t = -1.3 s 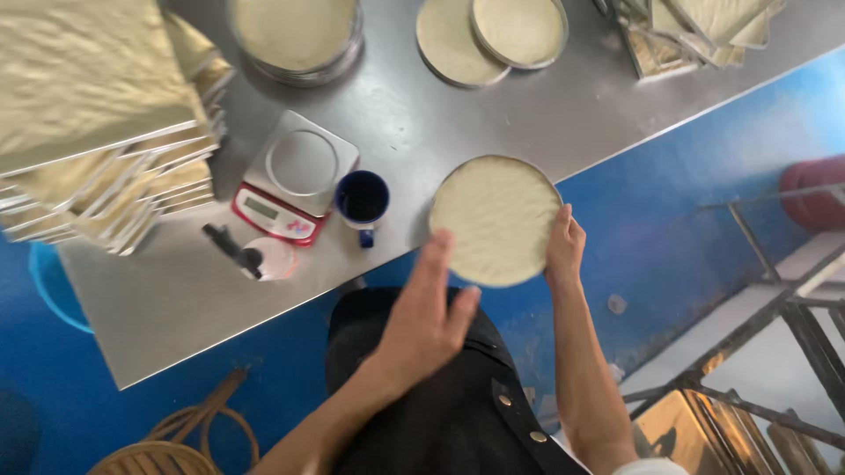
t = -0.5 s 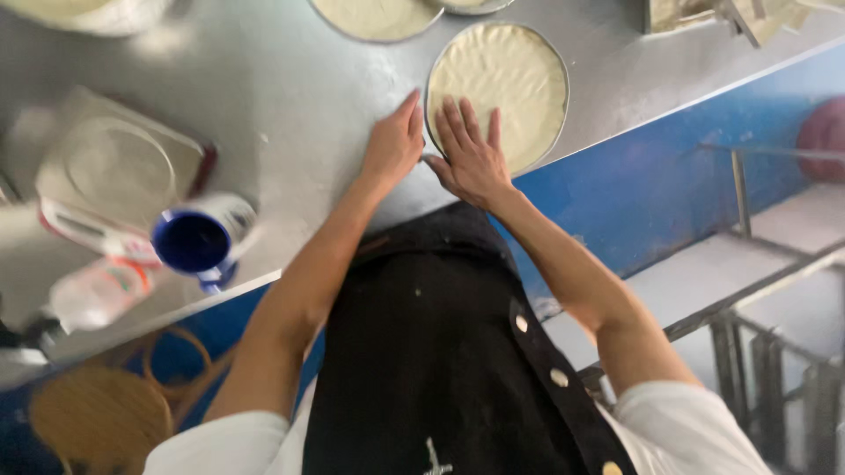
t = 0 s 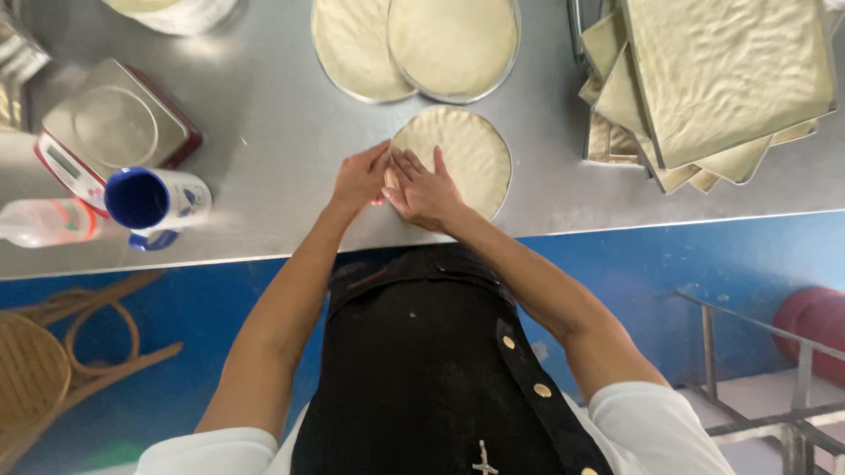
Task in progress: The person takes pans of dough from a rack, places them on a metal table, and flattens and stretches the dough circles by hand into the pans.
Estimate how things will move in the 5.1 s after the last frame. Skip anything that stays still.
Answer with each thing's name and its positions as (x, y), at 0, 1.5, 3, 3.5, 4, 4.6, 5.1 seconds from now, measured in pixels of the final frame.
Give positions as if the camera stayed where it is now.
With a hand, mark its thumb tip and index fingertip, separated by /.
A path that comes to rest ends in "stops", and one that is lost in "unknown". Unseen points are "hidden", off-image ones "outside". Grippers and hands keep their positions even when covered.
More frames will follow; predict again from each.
round pan of dough: (450, 165) outside hidden hidden hidden hidden hidden
round pan of dough: (359, 42) (358, 21) outside hidden hidden hidden hidden
round pan of dough: (453, 40) (453, 40) (447, 83) (410, 118) (404, 129) (417, 119) (426, 120)
left hand: (385, 155)/(390, 143) (332, 79)/(311, 53) (385, 104)/(385, 86) (353, 119)/(361, 108) (355, 118)/(365, 106) (364, 120)/(371, 109) (367, 122)/(371, 134)
right hand: (385, 191)/(392, 151) outside outside (370, 164)/(377, 125) (361, 126)/(373, 97) (369, 126)/(384, 97) (376, 122)/(393, 97)

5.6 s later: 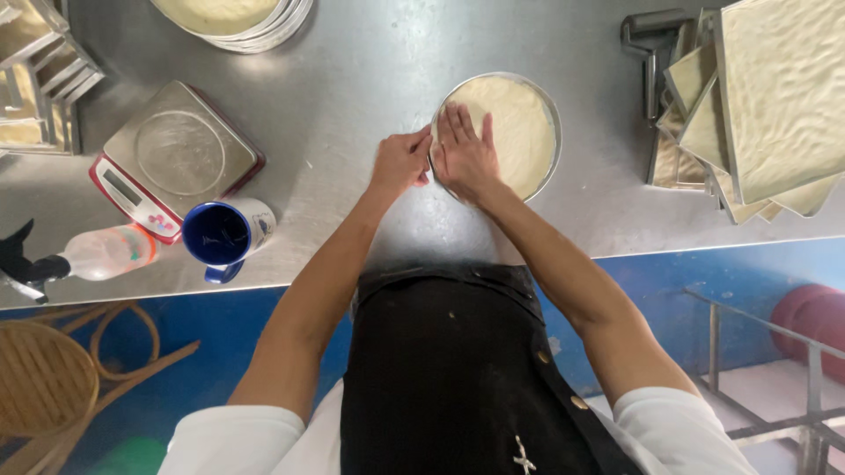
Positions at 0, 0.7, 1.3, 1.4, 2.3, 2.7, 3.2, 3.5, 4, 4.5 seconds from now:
round pan of dough: (496, 139) (496, 121) (498, 120) (507, 103) (494, 146) (493, 150) (492, 160) (497, 152) (491, 163) (495, 156)
right hand: (441, 139)/(448, 108) (433, 143)/(436, 110) (455, 93)/(468, 59) (455, 95)/(466, 67) (451, 118)/(460, 90) (438, 164)/(442, 134) (448, 135)/(461, 105) (453, 129)/(461, 104) (441, 138)/(447, 112) (453, 134)/(466, 101)

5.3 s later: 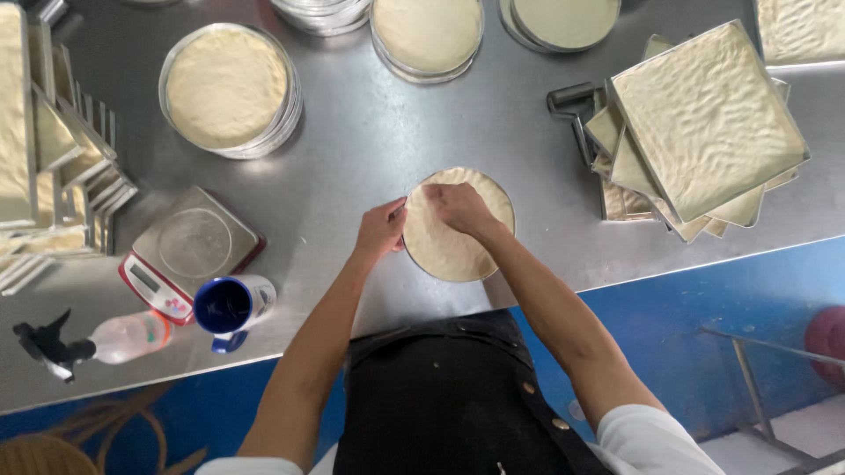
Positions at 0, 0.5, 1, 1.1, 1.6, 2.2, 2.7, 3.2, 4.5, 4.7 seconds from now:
round pan of dough: (458, 224) (456, 247) (537, 33) (558, 7) (545, 2) stops
round pan of dough: (426, 26) (426, 26) (426, 26) (426, 26) (426, 26) (426, 26) (428, 29) (432, 27) (423, 208) (423, 211)
left hand: (406, 214)/(411, 203) (400, 215)/(403, 198) (392, 204)/(377, 177) (393, 204)/(379, 177) (396, 207)/(382, 181) (394, 201)/(381, 177) (394, 204)/(381, 181) (394, 198)/(381, 174) (365, 208)/(370, 192) (366, 211)/(370, 197)
right hand: (434, 198)/(436, 190) (477, 206)/(481, 218) (573, 72)/(558, 72) (571, 59)/(553, 61) (486, 36)/(489, 40) (483, 38)/(485, 46) (480, 32)/(490, 28) (481, 30)/(494, 25) (375, 249)/(375, 216) (377, 239)/(373, 213)

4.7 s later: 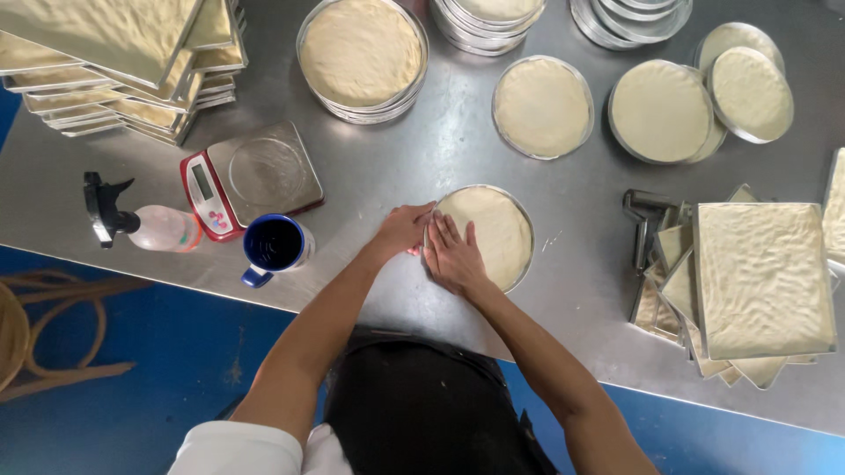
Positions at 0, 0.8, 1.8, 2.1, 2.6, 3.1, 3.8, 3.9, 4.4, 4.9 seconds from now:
round pan of dough: (479, 239) (483, 261) (489, 251) (493, 249) (497, 246) (495, 242) (489, 257) (491, 258) (496, 253) (492, 258)
left hand: (430, 215)/(437, 204) (445, 225)/(450, 222) (444, 223)/(449, 219) (445, 222)/(448, 217) (447, 219)/(450, 221) (448, 217)/(452, 211) (448, 222)/(454, 222) (449, 223)/(454, 226) (451, 225)/(458, 221) (450, 223)/(454, 219)
right hand: (429, 245)/(433, 220) (436, 259)/(446, 232) (454, 228)/(465, 207) (444, 251)/(448, 225) (452, 231)/(463, 210) (447, 236)/(454, 213) (441, 250)/(451, 226) (443, 253)/(450, 234) (459, 231)/(466, 212) (447, 245)/(455, 225)

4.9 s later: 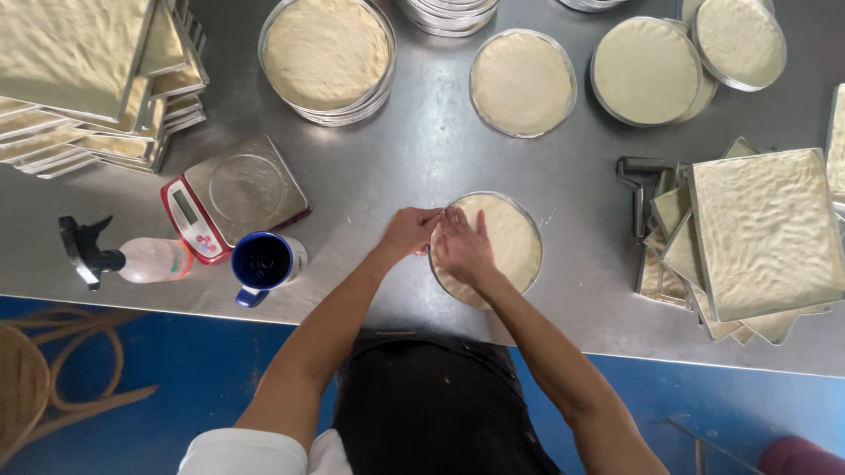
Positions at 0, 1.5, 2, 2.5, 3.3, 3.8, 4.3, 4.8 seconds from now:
right hand: (440, 238)/(447, 217) (448, 254)/(451, 225) (450, 234)/(462, 207) (443, 255)/(448, 230) (447, 230)/(452, 204) (441, 237)/(448, 210) (445, 246)/(458, 216) (446, 231)/(457, 204)

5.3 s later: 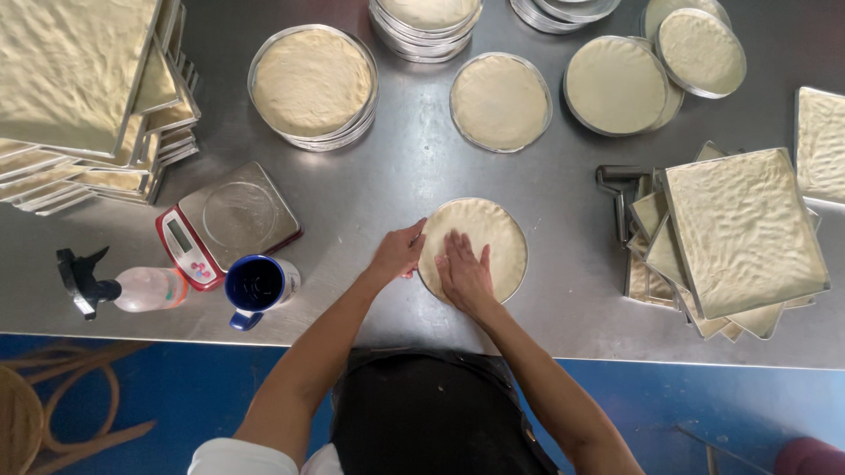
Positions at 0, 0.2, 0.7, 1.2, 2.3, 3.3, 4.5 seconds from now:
round pan of dough: (473, 253) (473, 256) (470, 256) (472, 266) (553, 127) (670, 58) (670, 58)
round pan of dough: (500, 102) (500, 102) (500, 102) (500, 102) (500, 102) (478, 170) (470, 239)
left hand: (424, 238)/(427, 221) (425, 238)/(428, 221) (424, 240)/(428, 222) (422, 239)/(428, 226) (405, 262)/(390, 234) (402, 247)/(390, 228) (415, 227)/(423, 209)
right hand: (435, 268)/(444, 241) (431, 265)/(443, 237) (498, 226)/(507, 212) (514, 247)/(518, 256) (586, 161)/(568, 166) (429, 230)/(440, 196) (420, 245)/(423, 220)

